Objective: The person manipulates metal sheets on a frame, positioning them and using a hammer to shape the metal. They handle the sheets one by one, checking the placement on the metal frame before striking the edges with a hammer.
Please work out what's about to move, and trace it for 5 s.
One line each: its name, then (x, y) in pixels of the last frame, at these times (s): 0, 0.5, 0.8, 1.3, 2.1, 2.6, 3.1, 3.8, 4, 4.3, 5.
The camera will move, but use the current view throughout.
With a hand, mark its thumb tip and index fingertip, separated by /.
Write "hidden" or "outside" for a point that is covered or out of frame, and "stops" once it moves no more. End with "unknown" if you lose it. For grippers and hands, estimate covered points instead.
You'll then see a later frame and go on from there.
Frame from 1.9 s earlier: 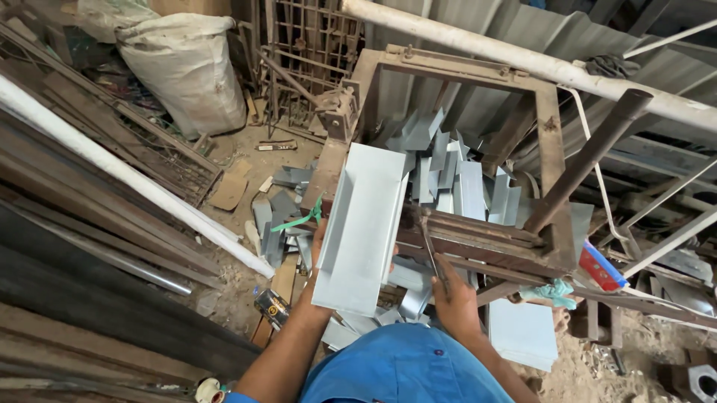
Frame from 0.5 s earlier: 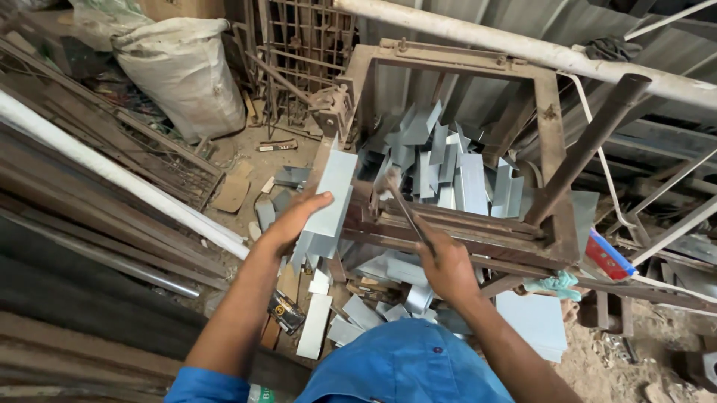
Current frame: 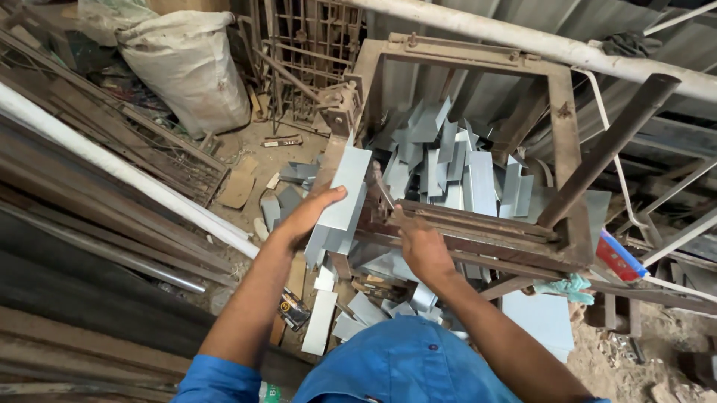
bent galvanized metal sheet: (343, 201) (340, 199) (336, 207) (378, 217) (411, 229) (458, 253) (460, 265) (475, 272) (484, 261) (493, 258) (496, 229)
hammer: (387, 198) (386, 195) (437, 224) (444, 240) (488, 270) (532, 332) (538, 345) (535, 341) (560, 337) (593, 315) (452, 220)
left hand: (343, 191)/(354, 187) (340, 188)/(353, 193) (309, 201)/(336, 201) (332, 214)/(382, 206) (378, 226)/(409, 228) (435, 246)/(466, 257) (433, 244)/(467, 251) (456, 257)/(477, 261) (451, 252)/(483, 259) (468, 260)/(491, 262) (472, 238)/(487, 242)
right hand: (403, 231)/(399, 203) (407, 227)/(398, 202) (443, 258)/(447, 229) (448, 270)/(453, 241) (484, 307)/(495, 279) (522, 370)/(540, 346) (527, 382)/(545, 359) (525, 376)/(543, 354) (546, 376)/(566, 354) (566, 369)/(597, 341) (465, 260)/(462, 226)

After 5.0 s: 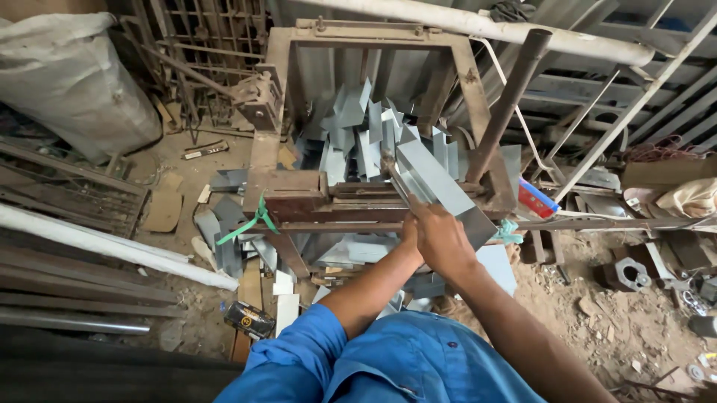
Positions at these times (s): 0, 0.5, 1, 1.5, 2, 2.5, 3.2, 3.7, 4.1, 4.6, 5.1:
bent galvanized metal sheet: (439, 190) (441, 194) (440, 193) (437, 190) (435, 178) (413, 217) (403, 223) (385, 180) (379, 183) (379, 182) (390, 205)
hammer: (401, 188) (396, 195) (400, 196) (398, 190) (402, 186) (420, 261) (487, 253) (490, 250) (465, 177) (462, 165) (484, 236)
left hand: (420, 203)/(434, 204) (416, 203)/(440, 203) (418, 201)/(434, 205) (420, 204)/(431, 210) (419, 206)/(432, 209) (399, 220)/(398, 209) (389, 220)/(393, 217) (373, 194)/(364, 153) (365, 189)/(385, 156) (365, 191)/(383, 157) (368, 210)/(363, 176)
right hand: (421, 222)/(412, 192) (415, 234)/(408, 204) (419, 230)/(410, 202) (418, 222)/(409, 201) (424, 224)/(413, 200) (451, 306)/(443, 275) (482, 295)/(495, 266) (485, 292)/(497, 265) (471, 223)/(476, 191) (470, 207)/(472, 174) (485, 270)/(491, 245)

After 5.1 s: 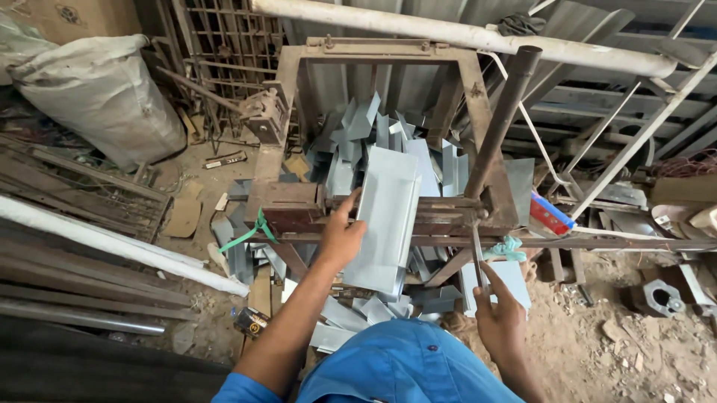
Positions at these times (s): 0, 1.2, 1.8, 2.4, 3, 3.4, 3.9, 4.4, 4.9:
bent galvanized metal sheet: (383, 218) (397, 229) (410, 248) (396, 240) (400, 231) (397, 230) (418, 215) (417, 198) (421, 196)
hammer: (477, 253) (442, 262) (454, 219) (479, 248) (476, 249) (477, 246) (490, 216) (370, 202) (373, 191)
left hand: (360, 223)/(357, 189) (377, 226)/(363, 205) (379, 231)/(385, 187) (370, 227)/(356, 235) (386, 248)/(373, 226) (388, 231)/(382, 226) (399, 222)/(407, 225) (407, 213)/(422, 214) (401, 214)/(419, 218)
right hand: (477, 288)/(484, 263) (436, 272)/(427, 286) (459, 264)/(456, 267) (496, 241)/(462, 250) (493, 277)/(475, 267) (489, 274)/(480, 256) (482, 271)/(497, 231) (386, 241)/(379, 206) (390, 240)/(387, 198)

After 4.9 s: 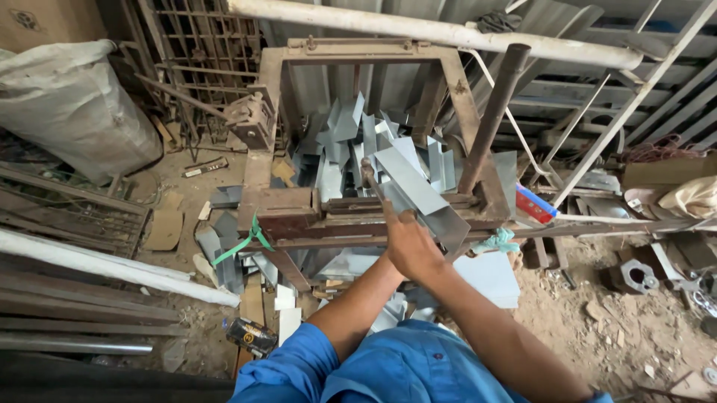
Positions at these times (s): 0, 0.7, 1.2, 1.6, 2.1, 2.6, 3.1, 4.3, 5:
bent galvanized metal sheet: (419, 193) (419, 195) (417, 189) (420, 190) (416, 191) (412, 188) stops
left hand: (401, 212)/(419, 215) (399, 206)/(421, 206) (393, 204)/(423, 205) (390, 197)/(417, 212) (394, 200)/(417, 207) stops
right hand: (398, 238)/(392, 198) (407, 239)/(400, 205) (404, 234)/(395, 204) (402, 231)/(396, 199) (402, 232)/(396, 205) (404, 232)/(394, 202) (405, 232)/(392, 205) (403, 230)/(393, 207) (401, 229)/(392, 217)

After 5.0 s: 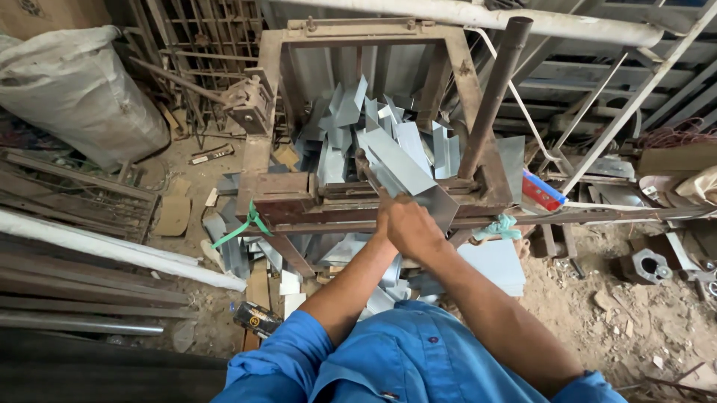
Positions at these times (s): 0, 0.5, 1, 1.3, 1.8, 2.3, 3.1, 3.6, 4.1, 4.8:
bent galvanized metal sheet: (406, 175) (404, 176) (404, 176) (408, 185) (385, 206) (376, 213) (378, 216) (417, 189) (416, 181) (417, 177)
hammer: (375, 185) (371, 183) (376, 184) (405, 229) (498, 251) (519, 240) (489, 243) (428, 208) (381, 193) (372, 181)
left hand: (393, 188)/(417, 200) (381, 186)/(413, 191) (397, 194)/(403, 193) (400, 204)/(399, 205) (369, 218)/(373, 212) (364, 224)/(366, 212) (359, 222)/(361, 219) (402, 197)/(415, 194) (400, 196)/(421, 205) (418, 200)/(431, 201)
right hand: (394, 218)/(386, 205) (394, 220)/(383, 187) (402, 216)/(385, 190) (428, 263)/(417, 230) (498, 293)/(507, 261) (511, 268)/(529, 239) (488, 278)/(499, 249) (447, 255)/(446, 218) (402, 226)/(393, 206) (392, 219)/(383, 192)

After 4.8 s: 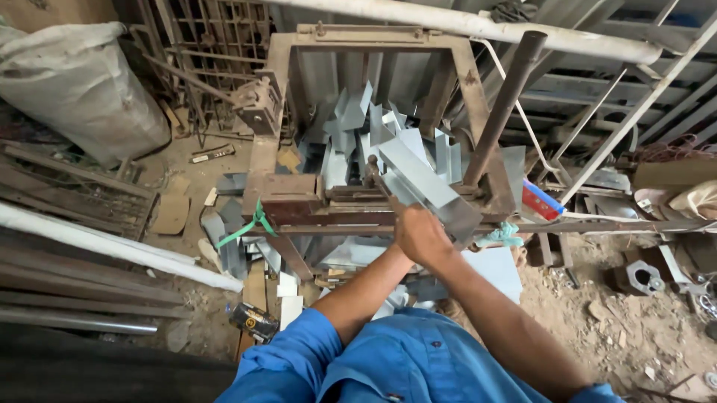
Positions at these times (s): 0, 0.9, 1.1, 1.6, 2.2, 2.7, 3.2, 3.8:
bent galvanized metal sheet: (425, 187) (395, 204) (382, 220) (402, 220) (408, 229) (399, 192) (412, 185) (402, 178)
hammer: (385, 189) (570, 241) (535, 198) (508, 203) (511, 216) (507, 206) (511, 224) (440, 206)
left hand: (425, 210)/(438, 212) (387, 228)/(391, 223) (373, 235)/(372, 220) (388, 234)/(389, 221) (381, 215)/(404, 222) (401, 205)/(381, 182) (399, 194)/(415, 160) (399, 192)/(407, 158)
right hand: (402, 228)/(394, 200) (558, 281)/(569, 243) (529, 230)/(537, 208) (503, 225)/(523, 197) (456, 229)/(429, 222) (499, 227)/(521, 197) (507, 269)/(511, 232) (451, 239)/(449, 213)

